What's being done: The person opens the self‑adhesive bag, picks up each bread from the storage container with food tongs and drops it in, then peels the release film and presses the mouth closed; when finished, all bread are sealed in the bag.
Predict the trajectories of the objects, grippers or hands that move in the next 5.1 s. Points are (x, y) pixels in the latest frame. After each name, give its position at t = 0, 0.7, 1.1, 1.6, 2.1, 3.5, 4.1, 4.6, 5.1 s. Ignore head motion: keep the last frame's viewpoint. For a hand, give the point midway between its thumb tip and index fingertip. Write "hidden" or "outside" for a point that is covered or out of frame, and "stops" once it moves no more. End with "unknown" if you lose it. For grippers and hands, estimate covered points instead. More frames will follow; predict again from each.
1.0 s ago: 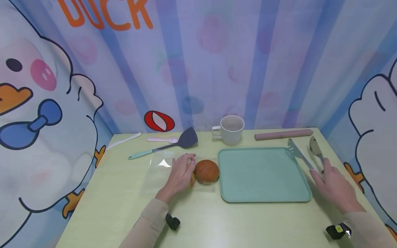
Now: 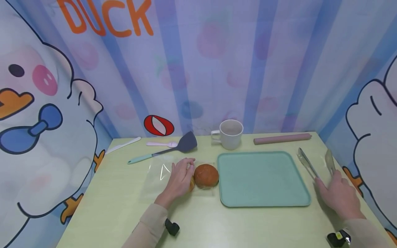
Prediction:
left hand: (193, 163) (193, 162) (193, 163) (193, 163) (194, 162) (200, 158) (211, 153) (212, 154) (209, 156)
right hand: (317, 172) (307, 159) (276, 156) (231, 173) (209, 183) (203, 186) stops

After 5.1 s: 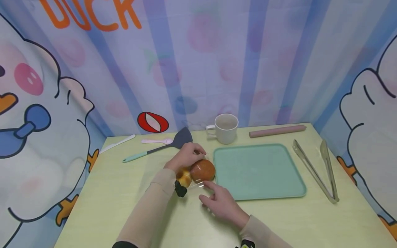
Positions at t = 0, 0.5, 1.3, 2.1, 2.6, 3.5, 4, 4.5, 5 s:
clear self-adhesive plastic bag: (184, 174) (183, 174) (194, 176) (194, 165) (191, 153) (193, 155) (193, 159) (192, 160) (188, 169)
round brown bun: (203, 171) (203, 167) (202, 153) (193, 149) (189, 142) (191, 145) (190, 156) (188, 153) (182, 159)
yellow fluted ring bread: (184, 178) (183, 178) (194, 177) (195, 168) (195, 159) (197, 162) (196, 168) (194, 167) (188, 178)
left hand: (205, 152) (202, 149) (187, 142) (173, 140) (168, 137) (171, 141) (171, 141) (167, 140) (163, 142)
right hand: (201, 183) (202, 180) (214, 161) (213, 148) (209, 138) (211, 137) (209, 140) (210, 137) (207, 143)

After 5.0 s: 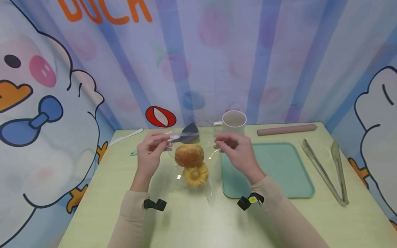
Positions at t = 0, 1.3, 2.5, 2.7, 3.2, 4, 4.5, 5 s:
clear self-adhesive plastic bag: (194, 165) (203, 169) (209, 175) stops
round brown bun: (189, 155) (196, 156) (202, 158) hidden hidden hidden (203, 161) (201, 158)
yellow fluted ring bread: (196, 174) (208, 176) (211, 178) (210, 178) (211, 178) (212, 180) (212, 181) (214, 178)
left hand: (171, 138) (174, 139) (212, 142) (212, 141) (210, 140) (205, 141) (198, 138) (194, 136)

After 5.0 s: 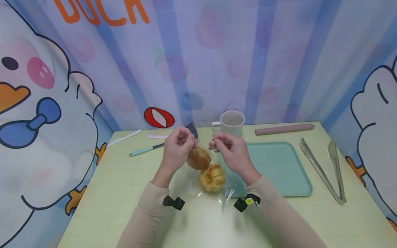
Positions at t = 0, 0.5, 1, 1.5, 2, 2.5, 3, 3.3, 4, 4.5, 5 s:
clear self-adhesive plastic bag: (208, 172) (208, 171) (208, 170) (209, 170) (203, 164) (203, 163) (204, 162) (204, 164) (205, 162) (205, 161) (209, 161)
yellow fluted ring bread: (212, 178) (213, 178) (214, 177) (215, 176) (212, 173) (212, 171) (213, 169) (213, 170) (213, 168) stops
thin clear release film strip: (202, 144) (199, 142) (189, 139) (190, 141) (187, 140) (172, 139) (178, 140) (176, 142) (179, 141) (175, 142) (161, 145)
left hand: (192, 136) (194, 139) (184, 137) (183, 141) (174, 134) (166, 131) (165, 137) (162, 140) (162, 141) (154, 147) (144, 153)
right hand: (211, 139) (212, 139) (216, 137) (217, 136) (217, 135) (218, 134) stops

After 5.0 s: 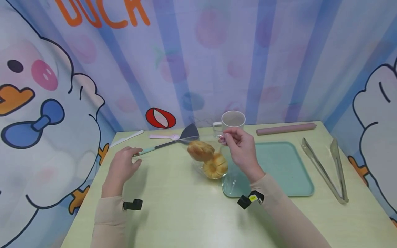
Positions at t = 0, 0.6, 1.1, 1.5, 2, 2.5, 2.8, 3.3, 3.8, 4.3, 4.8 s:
clear self-adhesive plastic bag: (210, 161) (214, 165) (214, 166) (214, 166) (198, 150) (198, 154) (195, 154) (193, 156) (191, 157) stops
round brown bun: (201, 151) (205, 151) (204, 152) (202, 154) (195, 145) (196, 151) (191, 145) (189, 146) (187, 148) stops
yellow fluted ring bread: (215, 166) (219, 172) (219, 173) (221, 173) (203, 157) (204, 163) (197, 165) (196, 167) (191, 170) (191, 168) (187, 170)
left hand: (146, 153) (162, 152) (174, 148) (185, 143) (174, 133) (172, 134) (164, 132) (164, 130) stops
right hand: (221, 133) (220, 134) (215, 134) (217, 131) (223, 125) (222, 124) (223, 123) (220, 127) (219, 126) (219, 128) (218, 131)

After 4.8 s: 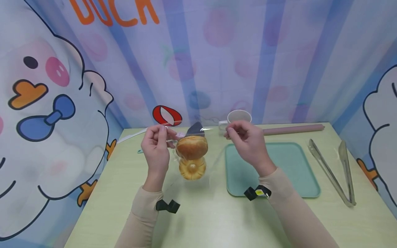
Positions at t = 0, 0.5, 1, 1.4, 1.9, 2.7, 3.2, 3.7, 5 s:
clear self-adhesive plastic bag: (195, 155) (195, 155) (195, 156) (198, 157) (196, 157) (200, 152) (202, 151) (203, 152) (205, 160)
round brown bun: (192, 147) (193, 145) (192, 147) (195, 149) (195, 150) (199, 146) (201, 144) (201, 146) (202, 150)
yellow fluted ring bread: (192, 167) (195, 166) (194, 167) (199, 169) (195, 169) (199, 165) (203, 164) (204, 164) (208, 174)
left hand: (168, 127) (167, 126) (167, 129) (168, 131) (170, 131) (177, 132) (174, 127) (179, 133) (173, 140)
right hand: (224, 129) (224, 131) (225, 129) (228, 125) (230, 122) (226, 127) (228, 121) (226, 129) (231, 133)

